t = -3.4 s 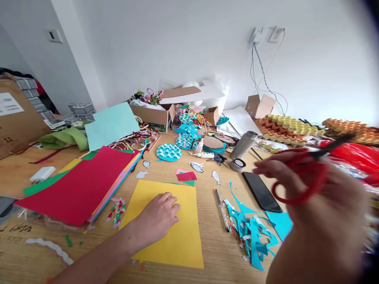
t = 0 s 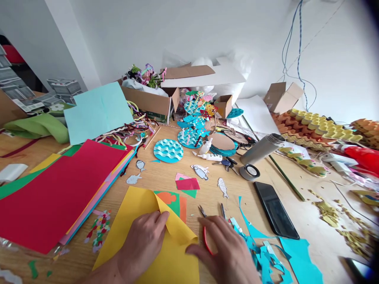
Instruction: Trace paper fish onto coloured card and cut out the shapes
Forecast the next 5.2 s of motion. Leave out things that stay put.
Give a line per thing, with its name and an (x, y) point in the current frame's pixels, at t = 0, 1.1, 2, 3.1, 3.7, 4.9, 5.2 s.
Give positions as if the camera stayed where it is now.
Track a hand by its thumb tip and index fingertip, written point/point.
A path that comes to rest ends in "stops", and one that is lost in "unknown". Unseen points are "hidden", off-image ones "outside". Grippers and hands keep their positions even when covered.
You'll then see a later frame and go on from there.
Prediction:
large yellow card sheet: (153, 238) (140, 255) (149, 241) stops
left hand: (158, 222)/(168, 219) (150, 236)/(163, 236) (162, 229)/(167, 225) (167, 231)/(176, 215) (166, 232)/(176, 218) (170, 233)/(177, 218) (170, 233)/(176, 218)
right hand: (195, 238)/(199, 227) (185, 264)/(177, 257) (197, 212)/(192, 211) (194, 206)/(190, 206) (208, 200)/(204, 198) (192, 196)/(192, 185) (193, 197)/(193, 191)

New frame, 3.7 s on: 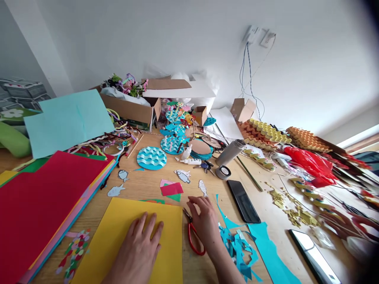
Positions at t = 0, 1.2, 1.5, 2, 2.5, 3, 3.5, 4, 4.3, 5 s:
left hand: (152, 241)/(163, 224) (156, 240)/(163, 223) (157, 240)/(163, 224) (151, 240)/(162, 224) (150, 241)/(162, 224) (158, 241)/(163, 223) (162, 252)/(163, 223) (162, 261)/(162, 222) (161, 261)/(162, 222) (155, 231)/(158, 210)
right hand: (190, 201)/(187, 200) (177, 200)/(176, 189) (178, 200)/(177, 195) (174, 196)/(174, 190) (175, 195)/(173, 190) (175, 194)/(171, 187) (176, 191)/(171, 187) (175, 189)/(173, 183) (174, 224)/(174, 207) (172, 237)/(173, 231)

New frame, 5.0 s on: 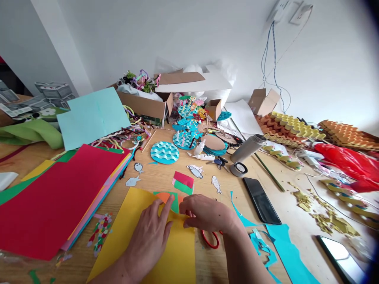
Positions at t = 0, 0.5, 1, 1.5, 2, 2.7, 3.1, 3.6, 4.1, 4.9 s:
large yellow card sheet: (151, 238) (150, 240) (151, 239) (151, 238) (151, 237) (152, 236) (152, 235) (151, 237) (150, 244) (150, 248)
white striped paper fish: (216, 184) (216, 184) (216, 184) (216, 184) (216, 184) (216, 184) (216, 182) (215, 183) (214, 180) (198, 172)
small green paper rectangle: (183, 188) (183, 188) (183, 188) (182, 187) (179, 181) stops
left hand: (169, 221)/(171, 202) (156, 221)/(166, 218) (157, 221)/(168, 210) (158, 222)/(168, 211) (161, 221)/(169, 211) (164, 220)/(169, 209) (164, 221)/(169, 208) (164, 221)/(171, 208) (164, 221)/(170, 206) (155, 216)/(164, 212)
right hand: (186, 229)/(187, 223) (218, 178)/(216, 178) (193, 182)/(192, 177) (188, 187)/(189, 178) (186, 181)/(185, 175) (218, 175)/(217, 173) (215, 183)/(219, 182) (216, 184)/(218, 182) (217, 181)/(217, 178) (195, 169)/(196, 173)

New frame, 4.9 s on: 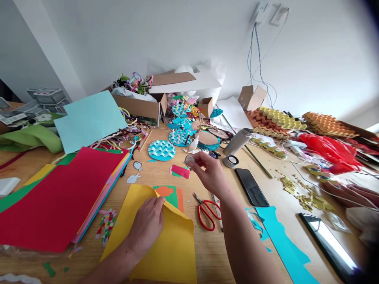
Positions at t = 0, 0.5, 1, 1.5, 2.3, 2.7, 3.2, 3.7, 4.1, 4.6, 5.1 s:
large yellow card sheet: (154, 234) (154, 233) (154, 232) (154, 232) (154, 232) (154, 232) (154, 234) (156, 231) (157, 226) (150, 205) (143, 163)
white striped paper fish: (191, 161) (227, 181) (186, 193) (177, 201) (195, 188) (200, 190) (201, 195) (203, 196) (205, 197) (207, 195) (214, 196)
left hand: (157, 207)/(165, 203) (161, 206)/(168, 192) (165, 211)/(169, 208) (165, 210)/(169, 207) (176, 240)/(175, 229) (159, 275)/(167, 262) (157, 277)/(162, 272) (156, 276)/(164, 273) (163, 228)/(153, 233) (155, 205)/(151, 205) (134, 149)/(135, 154)
right hand: (189, 161)/(190, 165) (225, 177)/(224, 175) (189, 193)/(186, 189) (183, 198)/(175, 193) (197, 186)/(197, 181) (202, 185)/(201, 180) (202, 186)/(202, 180) (202, 185)/(202, 179) (203, 185)/(202, 180) (206, 185)/(205, 182) (211, 183)/(210, 181)

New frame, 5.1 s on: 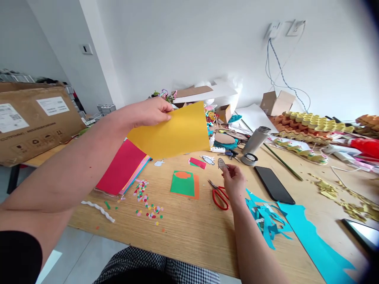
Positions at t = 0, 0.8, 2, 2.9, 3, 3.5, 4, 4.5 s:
large yellow card sheet: (172, 133) (172, 182) (180, 205) (172, 210) stops
white striped paper fish: (223, 165) (222, 165) hidden (216, 167) (213, 168) (194, 181) stops
left hand: (168, 120)/(168, 125) (185, 162)/(186, 166) (190, 181)/(199, 183) (188, 177)/(191, 174) (188, 175)/(192, 171) (189, 190)/(194, 189) (189, 191)/(194, 188) (192, 194)/(194, 185)

